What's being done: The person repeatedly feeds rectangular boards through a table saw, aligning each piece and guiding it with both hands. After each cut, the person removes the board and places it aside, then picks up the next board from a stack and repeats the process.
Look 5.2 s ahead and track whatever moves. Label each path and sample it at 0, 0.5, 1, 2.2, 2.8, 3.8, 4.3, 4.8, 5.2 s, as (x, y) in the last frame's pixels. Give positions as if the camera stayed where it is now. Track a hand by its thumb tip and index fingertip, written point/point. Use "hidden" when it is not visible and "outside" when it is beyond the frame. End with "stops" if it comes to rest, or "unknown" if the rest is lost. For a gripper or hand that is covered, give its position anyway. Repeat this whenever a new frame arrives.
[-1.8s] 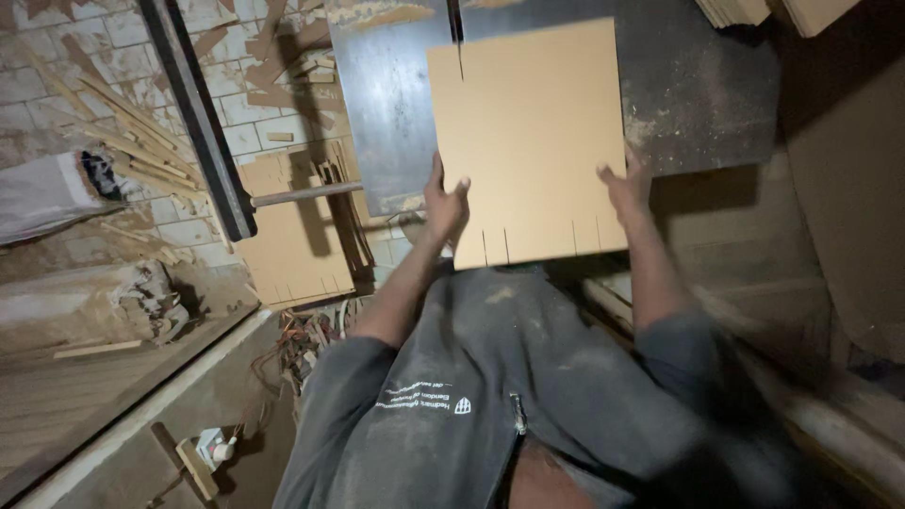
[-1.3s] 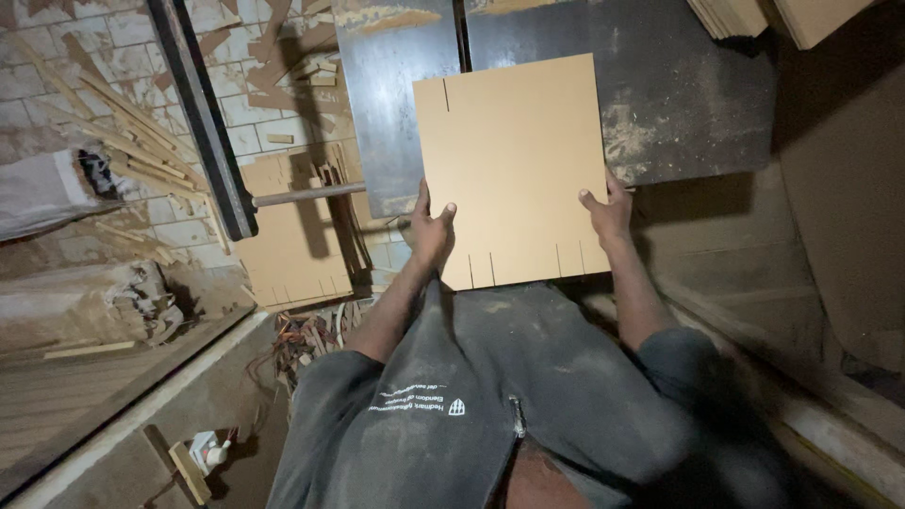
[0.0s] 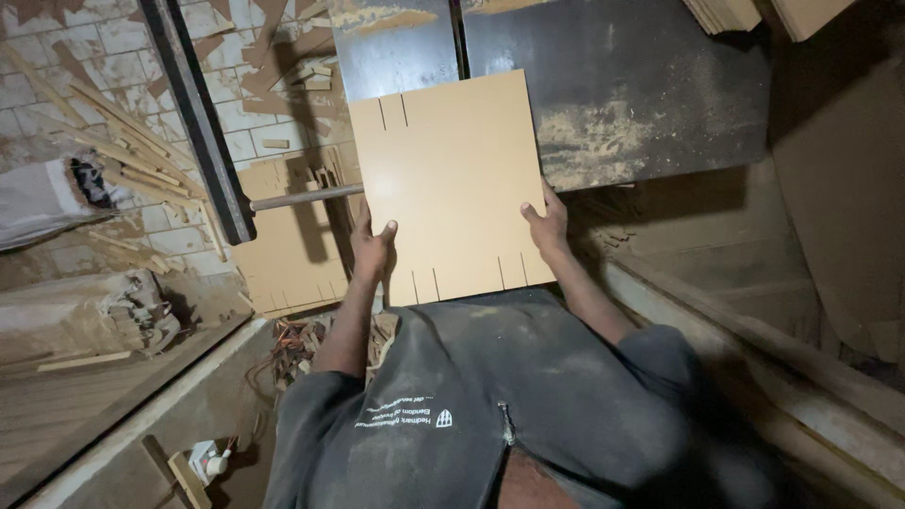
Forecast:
tan rectangular fiberboard: (451, 189) (442, 169) (436, 138) (424, 156) (434, 191) (452, 175) (466, 186) (452, 176) (456, 164)
left hand: (395, 224)/(371, 192) (388, 201)/(361, 169) (383, 170)/(359, 134) (367, 188)/(342, 153) (377, 229)/(356, 197) (644, 429)/(688, 418) (610, 405)/(641, 394) (389, 160)/(315, 120) (362, 154)/(322, 117)
right hand: (521, 204)/(534, 173) (516, 184)/(531, 155) (510, 154)/(527, 123) (494, 164)/(509, 133) (499, 198)/(517, 167) (532, 181)/(499, 140) (543, 170)/(506, 149) (537, 169)/(494, 147) (594, 174)/(581, 135)

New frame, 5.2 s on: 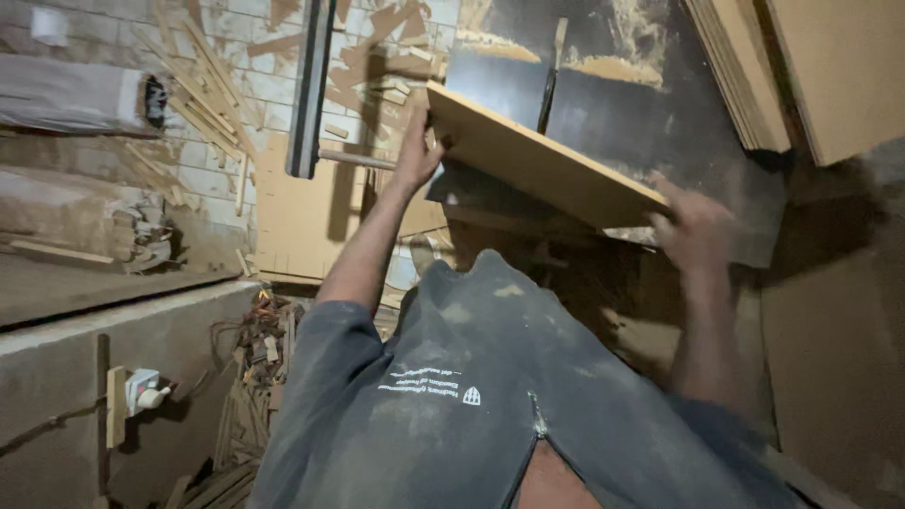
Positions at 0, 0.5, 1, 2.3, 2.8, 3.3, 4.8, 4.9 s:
tan rectangular fiberboard: (537, 167) (535, 173) (569, 164) (596, 191) (566, 214) (558, 182) (492, 158) (489, 176)
left hand: (458, 132)/(441, 87) (442, 134)/(415, 86) (468, 154)/(444, 107) (522, 175)/(511, 140) (493, 198)/(486, 165) (489, 164)/(479, 130) (417, 145)/(407, 108) (412, 160)/(404, 123)
right hand: (653, 217)/(656, 176) (620, 215)/(617, 205) (644, 215)/(660, 208) (667, 216)/(695, 201) (638, 245)/(660, 229) (633, 213)/(660, 193) (571, 190)/(593, 168) (567, 209)/(591, 186)

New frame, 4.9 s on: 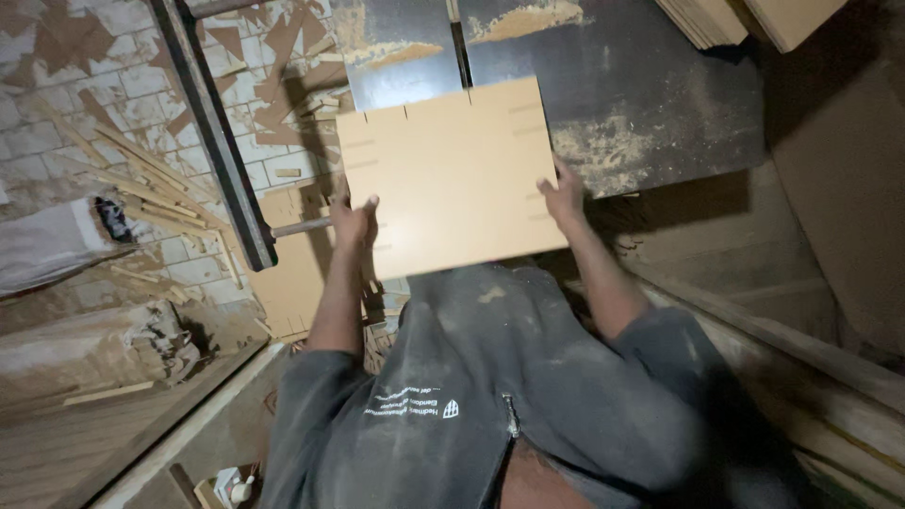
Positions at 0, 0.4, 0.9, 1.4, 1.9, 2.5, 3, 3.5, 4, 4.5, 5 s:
tan rectangular fiberboard: (454, 180) (425, 204) (416, 182) (400, 208) (385, 187) (549, 147) (549, 135) (561, 192) (564, 170) (561, 161) (528, 180)
left hand: (379, 198)/(357, 166) (353, 228)/(327, 199) (345, 203)/(319, 170) (330, 221)/(294, 180) (460, 214)/(479, 200) (449, 152)/(424, 114) (446, 151)/(424, 122) (485, 205)/(468, 174) (486, 185)/(468, 154) (484, 177)/(467, 147) (453, 196)/(434, 169)
right hand: (537, 178)/(551, 146) (509, 197)/(521, 167) (501, 171)/(513, 140) (489, 204)/(502, 162) (504, 179)/(511, 169) (620, 149)/(639, 128) (617, 155)/(635, 137) (639, 199)/(653, 175) (647, 172)/(664, 147) (645, 170)/(659, 146) (611, 182)/(623, 156)

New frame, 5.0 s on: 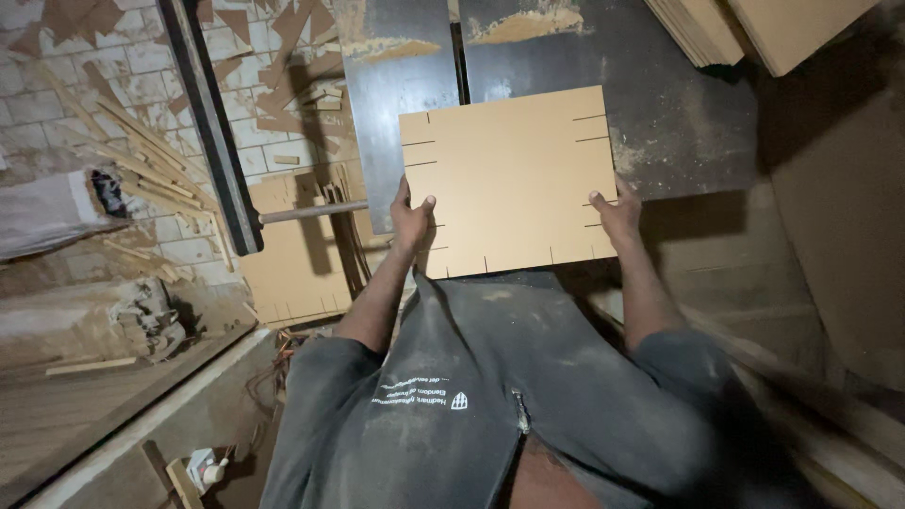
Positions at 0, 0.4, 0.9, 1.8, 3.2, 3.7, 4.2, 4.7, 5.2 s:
tan rectangular fiberboard: (509, 184) (503, 152) (473, 201) (445, 155) (417, 191) (361, 274) (287, 311) (285, 254) (285, 254)
left hand: (435, 195)/(418, 167) (429, 164)/(413, 134) (399, 214)/(381, 191) (367, 171)/(349, 141) (332, 210)/(320, 186) (281, 361)/(275, 361) (223, 432)/(221, 428) (308, 313)/(310, 310) (376, 295)/(374, 292)
right hand: (589, 191)/(602, 167) (583, 158)/(597, 132) (552, 205)/(564, 181) (520, 158)/(532, 131) (491, 193)/(502, 166) (383, 238)/(374, 214) (238, 278)/(217, 254) (415, 207)/(417, 194) (703, 96)/(722, 90)

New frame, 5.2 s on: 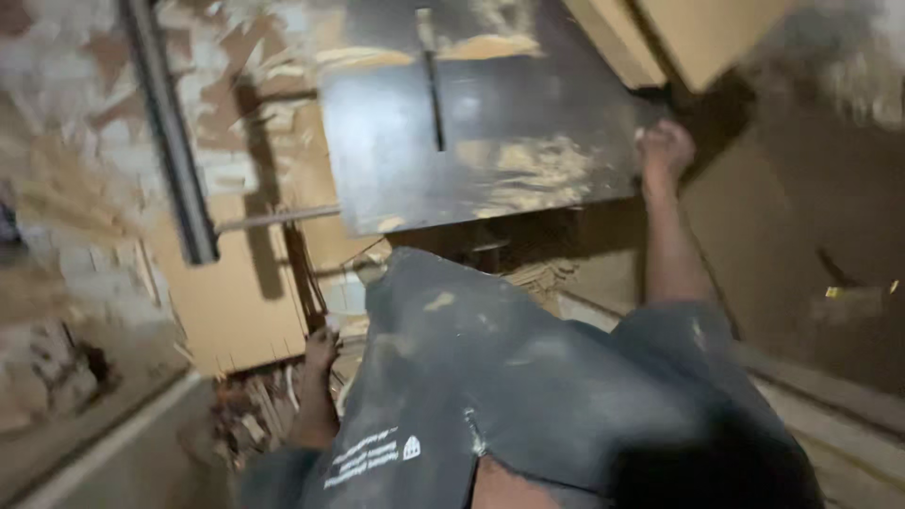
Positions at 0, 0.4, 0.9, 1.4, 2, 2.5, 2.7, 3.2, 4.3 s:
tan rectangular fiberboard: (714, 31) (783, 56) (794, 54) (779, 53) (650, 154) (565, 141) (529, 137) (478, 178) (484, 158)
left hand: (345, 315)/(341, 314) (398, 333)/(386, 327) (408, 339)/(395, 330) (435, 264)/(427, 250) (556, 98)/(535, 105) (441, 128)/(436, 113) (376, 147)/(379, 126) (357, 187)/(334, 152) (393, 186)/(353, 157)
right hand: (644, 119)/(658, 115) (724, 67)/(724, 73) (714, 65)/(721, 60) (675, 122)/(662, 126) (537, 260)/(538, 265) (594, 147)/(620, 135) (568, 129)/(595, 115) (510, 175)/(531, 156) (527, 179)/(553, 143)

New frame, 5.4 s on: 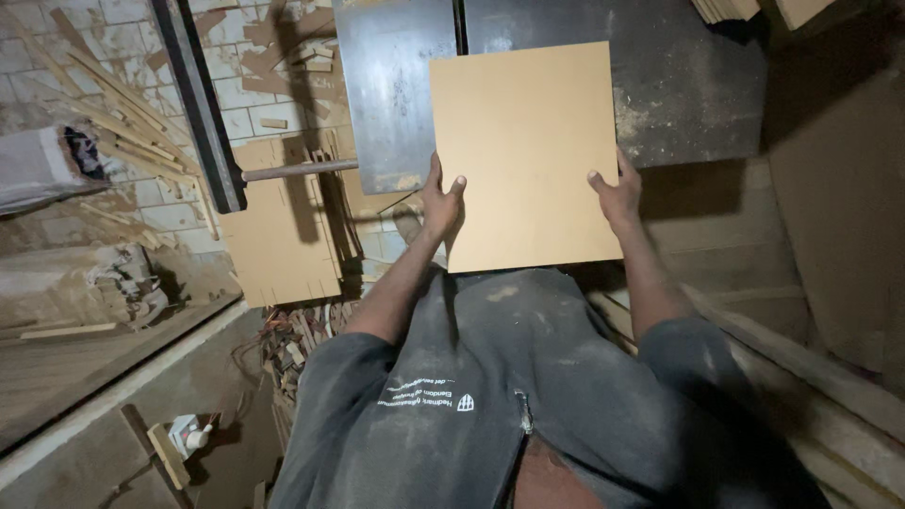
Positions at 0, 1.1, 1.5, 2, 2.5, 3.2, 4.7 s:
tan rectangular fiberboard: (527, 158) (529, 101) (528, 165) (508, 141) (505, 103) (447, 163) (428, 160)
left hand: (464, 173)/(438, 142) (466, 118)/(443, 84) (461, 181)/(440, 154) (447, 157)/(424, 129) (447, 118)/(420, 88) (385, 184)/(364, 154) (365, 183)/(342, 152)
right hand: (588, 171)/(613, 142) (595, 114)/(622, 84) (586, 178)/(608, 148) (572, 157)/(597, 124) (571, 123)/(600, 91) (515, 176)/(532, 143) (496, 169)/(513, 137)

